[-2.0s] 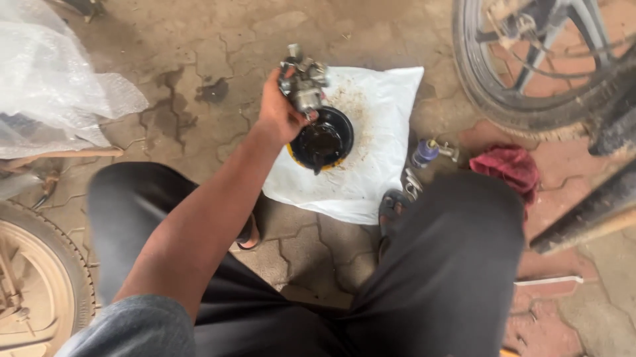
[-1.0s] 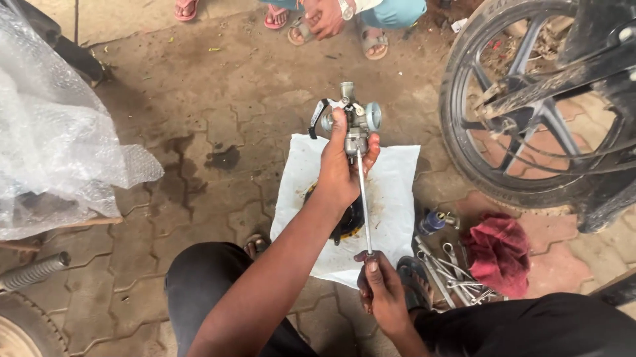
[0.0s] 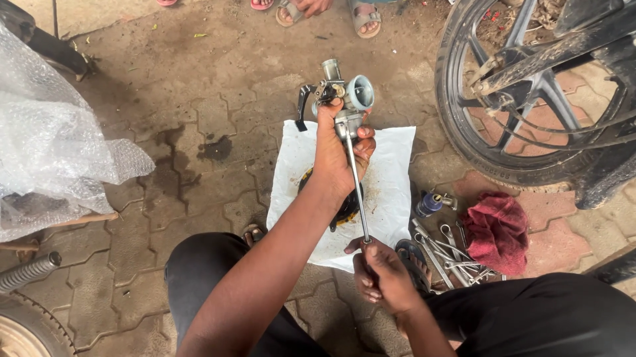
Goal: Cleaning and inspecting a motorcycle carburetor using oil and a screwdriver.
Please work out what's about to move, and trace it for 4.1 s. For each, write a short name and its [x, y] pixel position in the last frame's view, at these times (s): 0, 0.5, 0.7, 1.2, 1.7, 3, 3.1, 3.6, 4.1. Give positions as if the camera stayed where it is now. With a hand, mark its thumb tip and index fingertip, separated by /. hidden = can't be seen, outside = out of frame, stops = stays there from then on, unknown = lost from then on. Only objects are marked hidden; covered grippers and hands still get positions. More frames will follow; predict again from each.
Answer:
metal carburetor body: [340, 97] [345, 97] [345, 100] [335, 68] [342, 88] [349, 107] stops
red-handled screwdriver: [361, 210] [372, 210] [369, 207] [373, 175] [368, 185] [372, 197] [374, 196] [374, 200] [385, 199]
metal float bowl: [348, 126] [355, 124] [357, 126] [347, 98] [353, 116] [357, 136] stops
left hand: [335, 98]/[359, 109] [345, 101]/[350, 104] [348, 99]/[358, 104] [339, 71]/[349, 74] [345, 89]/[347, 94] [351, 109]/[354, 114] [351, 109]/[355, 115] stops
right hand: [374, 244]/[349, 254] [379, 240]/[376, 243] [385, 235]/[359, 247] [379, 188]/[361, 191] [364, 178]/[355, 187] [359, 197]/[361, 195] [356, 196]/[371, 193] [355, 193]/[372, 189] [361, 180]/[377, 176]

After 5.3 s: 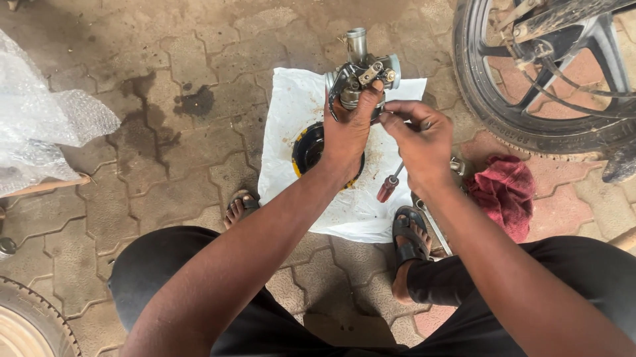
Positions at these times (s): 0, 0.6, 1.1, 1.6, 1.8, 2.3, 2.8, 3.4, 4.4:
metal carburetor body: [362, 76] [356, 76] [351, 67] [361, 64] [342, 71] [352, 53] [369, 77] [355, 57] [320, 11]
red-handled screwdriver: [405, 159] [405, 160] [403, 188] [498, 107] [406, 175] [438, 122] [447, 75] [438, 76] [340, 156]
metal float bowl: hidden hidden hidden [346, 91] [346, 101] [353, 90] [363, 114] [353, 93] [326, 54]
left hand: [376, 87]/[369, 77] [372, 89]/[361, 77] [364, 75]/[345, 66] [343, 68]/[345, 65] [317, 58]/[359, 62] [305, 41]/[366, 54] [330, 69]/[362, 78] [333, 41]/[354, 55] outside/[331, 10]
right hand: [382, 118]/[385, 108] [374, 116]/[378, 110] [366, 143]/[371, 140] [533, 51]/[516, 61] [434, 115]/[409, 140] [424, 127]/[411, 148] [383, 120]/[408, 65] [384, 105]/[406, 59] [354, 201]/[337, 215]

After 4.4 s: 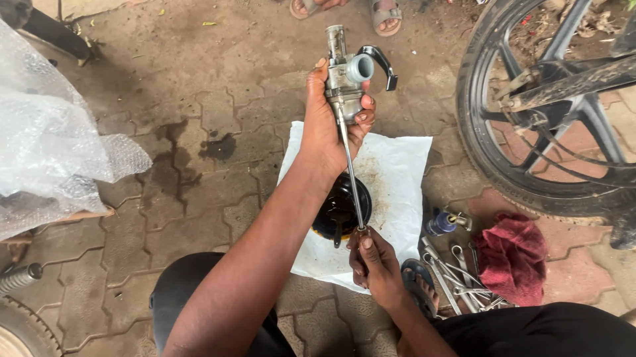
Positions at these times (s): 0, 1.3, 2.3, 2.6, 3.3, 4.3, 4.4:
metal carburetor body: [345, 73] [348, 79] [342, 81] [346, 80] [344, 81] [350, 90] [350, 93]
red-handled screwdriver: [355, 194] [368, 200] [370, 200] [371, 200] [368, 200] [373, 208] [376, 209]
metal float bowl: [348, 106] [355, 110] [350, 112] [354, 113] [352, 113] [359, 120] [359, 123]
left hand: [319, 60]/[355, 73] [321, 73]/[353, 84] [319, 73]/[350, 84] [322, 71]/[355, 84] [320, 71]/[352, 83] [332, 80]/[359, 90] [333, 82]/[359, 92]
right hand: [367, 237]/[350, 250] [391, 232]/[358, 243] [387, 234]/[365, 234] [383, 236]/[359, 243] [382, 233]/[361, 243] [375, 209]/[366, 198] [374, 212]/[364, 203]

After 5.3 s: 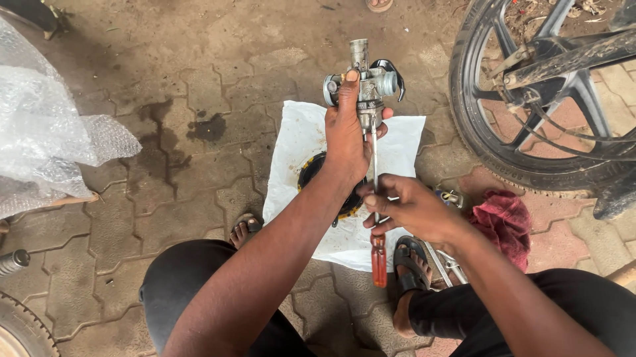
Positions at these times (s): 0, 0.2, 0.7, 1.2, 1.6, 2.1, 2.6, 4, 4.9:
metal carburetor body: [365, 85] [364, 86] [365, 85] [355, 87] [354, 86] [355, 87] [353, 92] [384, 100] [389, 104]
red-handled screwdriver: [377, 202] [376, 199] [378, 198] [378, 193] [385, 200] [392, 199] [398, 197] [431, 134] [432, 142]
metal float bowl: [370, 117] [371, 117] [372, 116] [366, 117] [367, 117] [369, 115] [364, 121] [400, 121] [395, 129]
left hand: [350, 73]/[371, 87] [350, 74]/[370, 86] [350, 74]/[369, 87] [347, 75]/[361, 86] [353, 78]/[353, 85] [356, 80]/[345, 84] [340, 83]/[360, 88] [362, 87]/[385, 94] [377, 90]/[390, 108]
right hand: [366, 203]/[374, 199] [370, 203]/[358, 194] [370, 197]/[365, 193] [367, 177]/[368, 179] [361, 173]/[375, 166] [369, 139]/[372, 136] [388, 136]/[383, 138] [370, 144]/[387, 119] [369, 150]/[384, 125]

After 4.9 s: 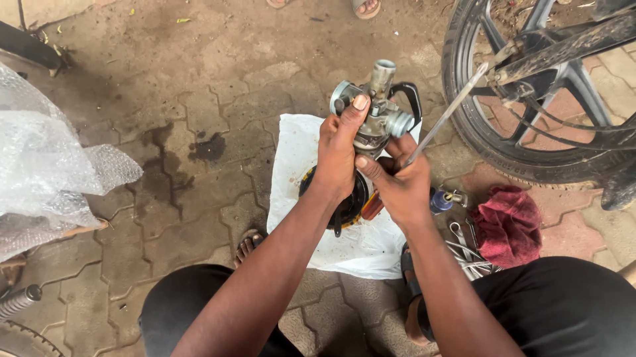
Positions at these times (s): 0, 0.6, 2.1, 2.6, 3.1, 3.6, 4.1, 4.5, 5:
metal carburetor body: [375, 111] [376, 114] [298, 104] [284, 109] [297, 120] [302, 120] [316, 118] [343, 124] [351, 122]
red-handled screwdriver: [421, 147] [428, 159] hidden [380, 157] [405, 228] [407, 167] [413, 150] [403, 140] [410, 131]
metal float bowl: [370, 145] [371, 154] [365, 153] [351, 144] [387, 224] [380, 240] stops
white plastic carburetor float: hidden [369, 143] [312, 124] [297, 125] [305, 135] [309, 133] [325, 132] [353, 138] [364, 131]
left hand: [360, 99]/[376, 115] [348, 91]/[368, 100] [278, 110]/[315, 102] [266, 117]/[290, 115] [272, 122]/[310, 121] [284, 127]/[321, 129] [295, 126]/[336, 124] [323, 129]/[357, 130] [327, 130]/[369, 124]
right hand: [358, 159]/[372, 132] [358, 163]/[389, 131] [378, 171]/[386, 131] [374, 163]/[347, 138] [376, 221]/[390, 216] [418, 170]/[411, 172] [397, 142]/[408, 150] [377, 146]/[381, 144] [381, 144]/[380, 135]

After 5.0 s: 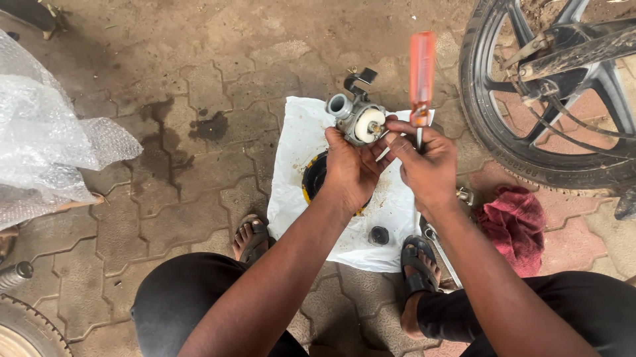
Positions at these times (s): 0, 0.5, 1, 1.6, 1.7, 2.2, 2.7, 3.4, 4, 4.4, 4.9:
metal carburetor body: [357, 114] [362, 114] [359, 117] [370, 116] [381, 122] [349, 109] [320, 119] [306, 134] [321, 132] [313, 99] [291, 90]
red-handled screwdriver: [419, 129] [420, 137] [410, 142] [407, 158] [404, 151] [401, 167] [410, 168] [415, 172] [429, 154] [463, 92] [407, 148]
white plastic carburetor float: [370, 125] [379, 122] [375, 124] [386, 139] [396, 152] [392, 156] [401, 167] [399, 167] [391, 166] stops
left hand: [331, 121]/[376, 117] [341, 119]/[382, 109] [340, 124]/[384, 114] [339, 114]/[370, 105] [347, 113]/[362, 98] [326, 105]/[344, 92] [293, 121]/[334, 114] [279, 130]/[320, 128] [293, 130]/[337, 132] [301, 105]/[335, 107] [279, 91]/[311, 91]
right hand: [388, 140]/[387, 131] [388, 139]/[393, 132] [381, 145]/[391, 132] [406, 132]/[393, 133] [408, 136]/[391, 134] [400, 144]/[394, 131] [406, 159]/[401, 162] [411, 164]/[406, 166] [413, 155]/[414, 148] [468, 93]/[461, 77] [398, 166]/[410, 159]

